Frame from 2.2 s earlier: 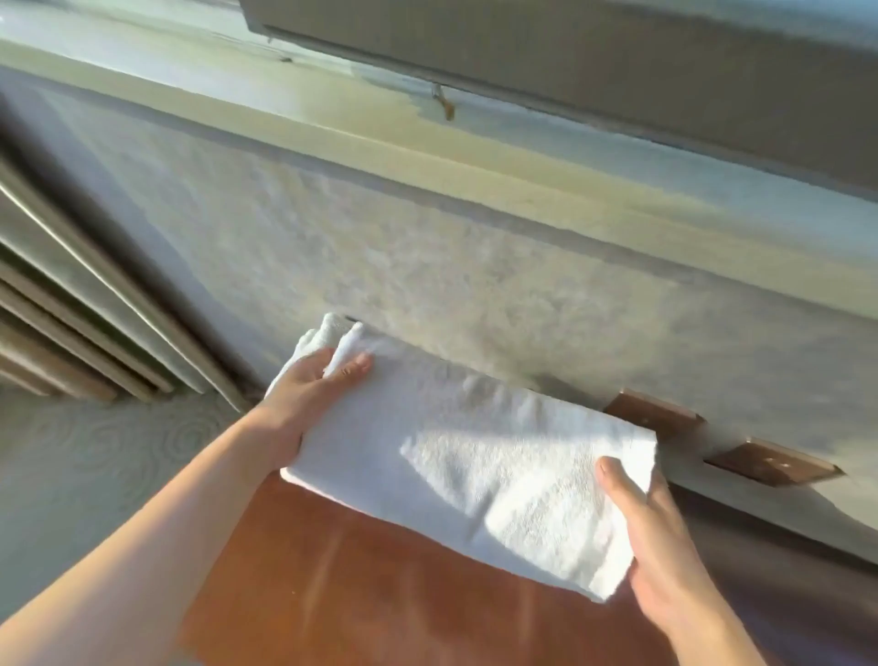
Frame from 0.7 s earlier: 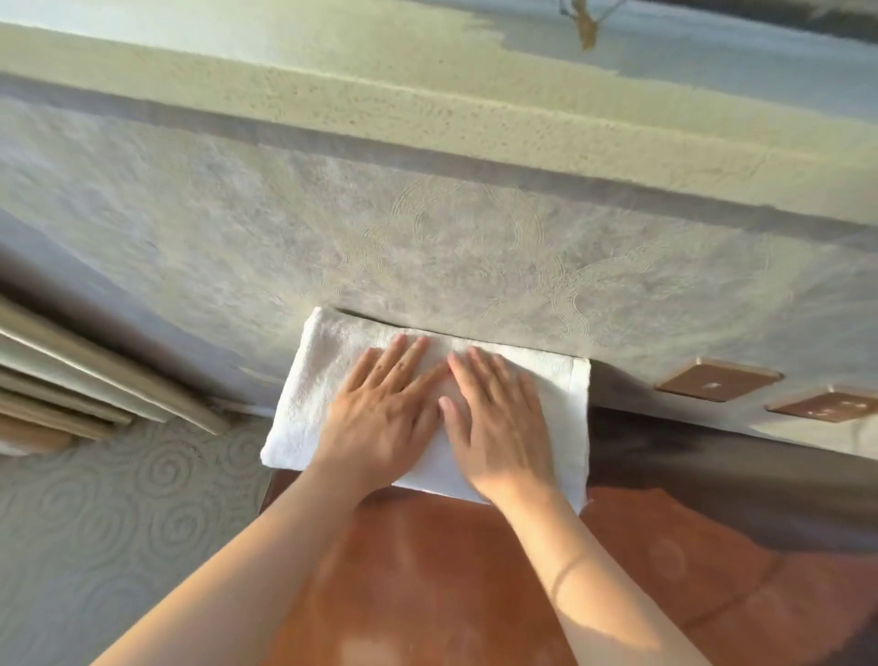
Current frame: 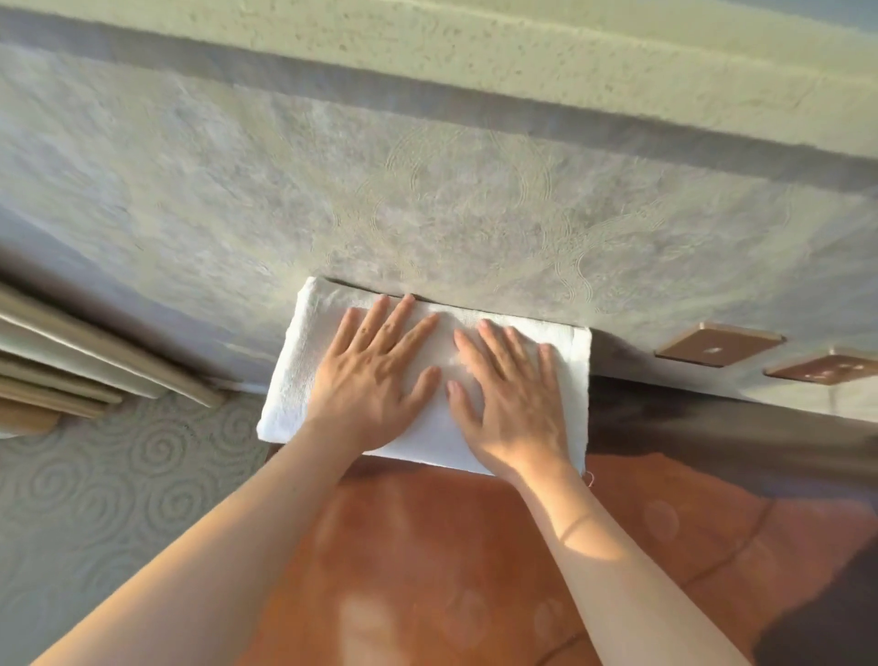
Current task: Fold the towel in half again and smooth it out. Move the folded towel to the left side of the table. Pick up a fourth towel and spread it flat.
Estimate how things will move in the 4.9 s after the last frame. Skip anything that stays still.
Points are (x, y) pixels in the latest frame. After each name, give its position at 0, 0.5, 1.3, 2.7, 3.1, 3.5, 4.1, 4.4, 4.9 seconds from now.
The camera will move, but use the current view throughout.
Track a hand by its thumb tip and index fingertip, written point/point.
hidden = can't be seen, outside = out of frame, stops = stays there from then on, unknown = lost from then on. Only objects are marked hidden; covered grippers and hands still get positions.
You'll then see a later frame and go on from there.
left hand: (431, 366)/(428, 311) (375, 357)/(354, 298) outside outside outside outside outside outside outside
right hand: (457, 382)/(463, 334) (476, 384)/(490, 345) outside outside outside outside outside outside outside

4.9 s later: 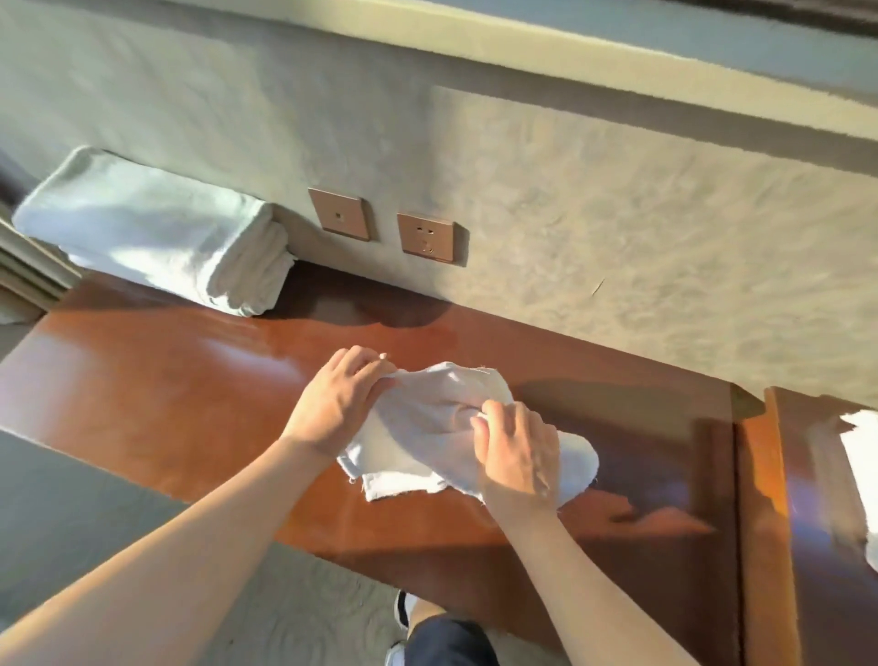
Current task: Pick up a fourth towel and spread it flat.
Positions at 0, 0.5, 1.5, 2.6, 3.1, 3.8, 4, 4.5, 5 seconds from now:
white towel with frayed edges: (453, 433) (446, 390) (384, 403) (458, 423) (492, 415) (509, 433) (502, 433) (469, 419) (410, 404)
left hand: (391, 379)/(391, 364) (404, 416)/(382, 374) (312, 415)/(317, 370) (522, 457)/(520, 412) (556, 417)/(558, 376) (469, 438)/(469, 393) (454, 430)/(453, 389) (397, 407)/(400, 374) (325, 413)/(329, 378)
right hand: (487, 411)/(495, 415) (427, 422)/(453, 390) (425, 420)/(452, 400) (650, 446)/(659, 434) (557, 471)/(586, 438) (569, 495)/(609, 455) (496, 400)/(504, 371) (444, 380)/(476, 343) (371, 423)/(407, 388)

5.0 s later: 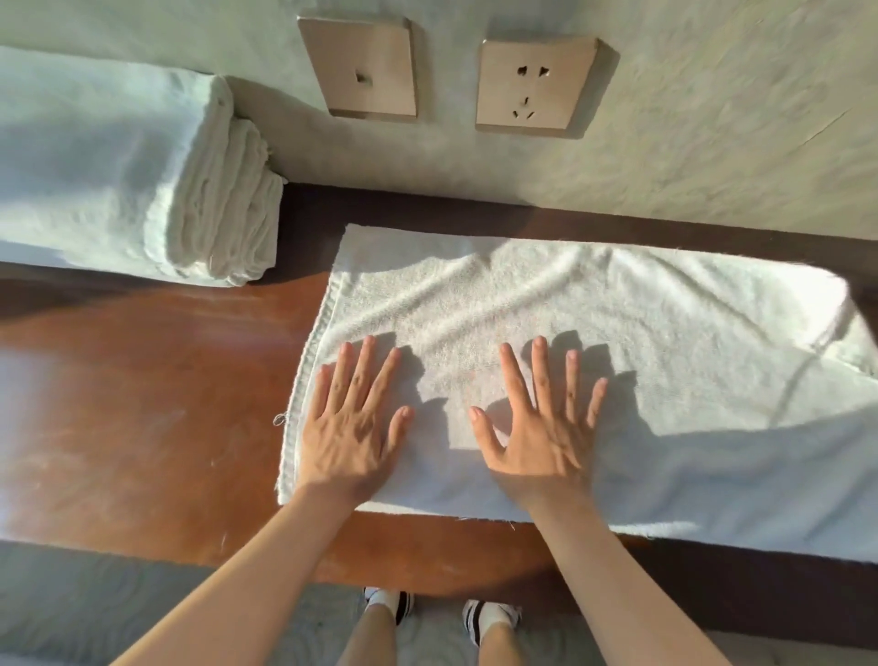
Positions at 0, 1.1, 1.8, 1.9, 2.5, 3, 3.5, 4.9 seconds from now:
left hand: (405, 405)/(390, 352) (413, 424)/(413, 367) (374, 307)/(361, 262) (398, 313)/(384, 266) (380, 385)/(381, 332) (523, 433)/(527, 375) (672, 436)/(660, 370) (664, 448)/(656, 374)
right hand: (478, 407)/(514, 345) (474, 423)/(516, 362) (471, 426)/(515, 364) (472, 425)/(514, 364) (505, 423)/(533, 369) (601, 439)/(620, 392) (754, 457)/(793, 418) (799, 429)/(849, 391)

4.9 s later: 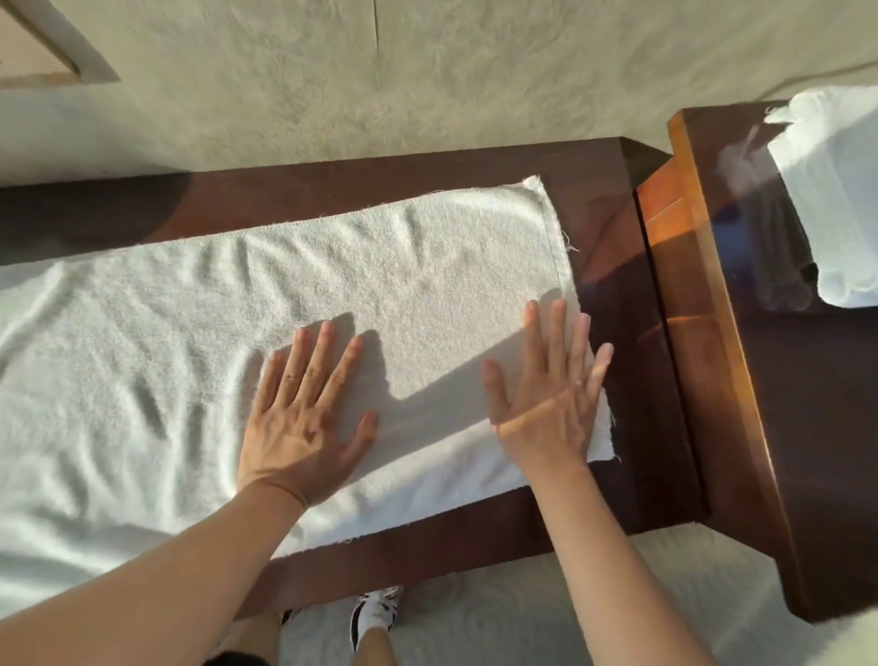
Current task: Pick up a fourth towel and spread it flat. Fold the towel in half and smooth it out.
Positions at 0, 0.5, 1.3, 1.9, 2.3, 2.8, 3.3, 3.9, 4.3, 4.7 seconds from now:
white towel with frayed edges: (261, 384) (261, 384) (357, 358) (346, 355) (217, 402) outside outside outside (4, 458) (36, 448)
left hand: (370, 412)/(350, 337) (368, 414)/(351, 339) (578, 201)/(531, 197) (542, 165)/(524, 192) (305, 187)/(302, 198) outside outside outside outside (39, 413)/(61, 345)
right hand: (494, 358)/(540, 307) (550, 395)/(588, 360) (594, 414)/(597, 420) (570, 412)/(576, 414) (345, 446)/(359, 451) outside outside outside (152, 365)/(157, 326) (199, 457)/(255, 417)

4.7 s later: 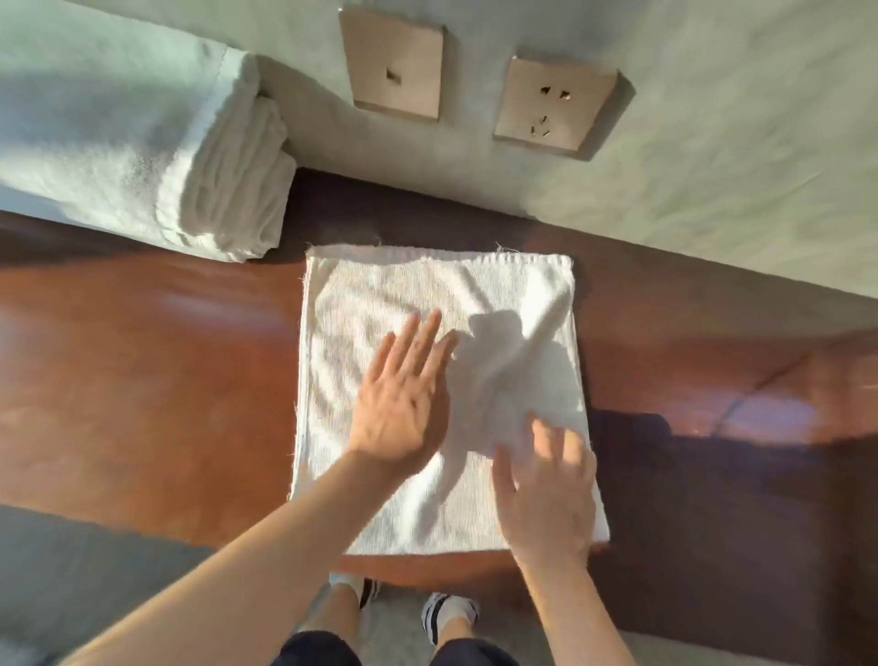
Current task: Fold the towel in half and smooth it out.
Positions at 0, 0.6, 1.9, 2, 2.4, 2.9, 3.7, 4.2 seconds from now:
left hand: (438, 370)/(450, 323) (433, 423)/(413, 362) (429, 430)/(411, 361) (430, 431)/(411, 361) (433, 447)/(423, 381) (395, 269)/(379, 227) (404, 361)/(396, 307) (441, 304)/(435, 254)
right hand: (504, 447)/(532, 429) (545, 388)/(580, 345) (485, 418)/(509, 369) (465, 456)/(489, 402) (470, 459)/(495, 400) stops

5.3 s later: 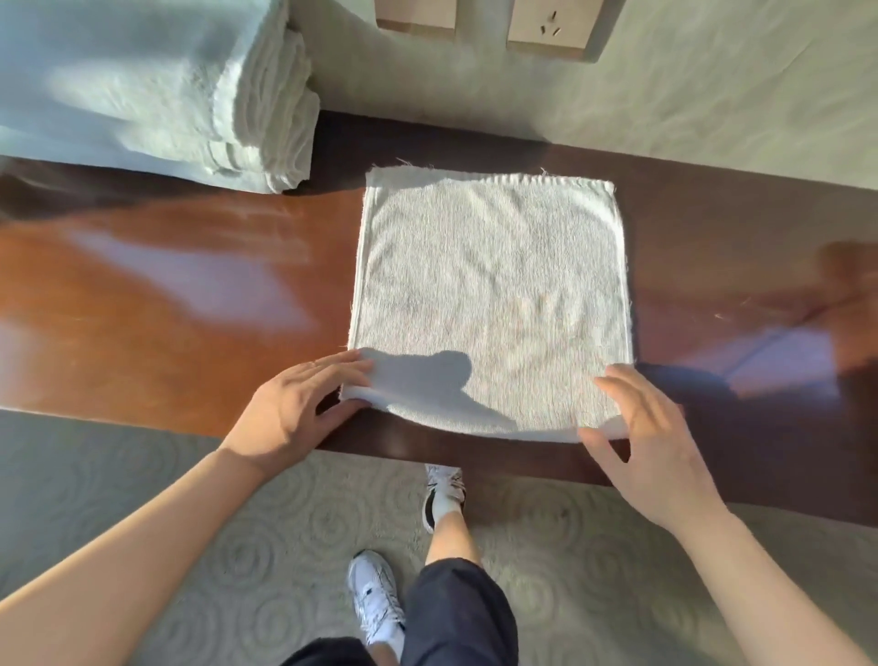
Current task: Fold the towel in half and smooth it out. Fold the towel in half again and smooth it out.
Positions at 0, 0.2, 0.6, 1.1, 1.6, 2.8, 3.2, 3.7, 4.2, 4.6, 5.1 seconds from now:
white towel with frayed edges: (491, 302) (495, 306) (508, 249) (493, 228) (495, 233) (506, 243) outside outside (97, 28) stops
left hand: (365, 401)/(365, 382) (365, 365)/(365, 366) (374, 198)/(357, 238) (373, 149)/(362, 168) (452, 211)/(442, 178) (418, 193)/(407, 210) outside outside outside outside outside
right hand: (584, 423)/(598, 383) (610, 431)/(608, 412) (649, 240)/(645, 261) (603, 174)/(615, 182) (539, 220)/(549, 185) (599, 234)/(610, 246) outside outside (203, 1)/outside outside outside

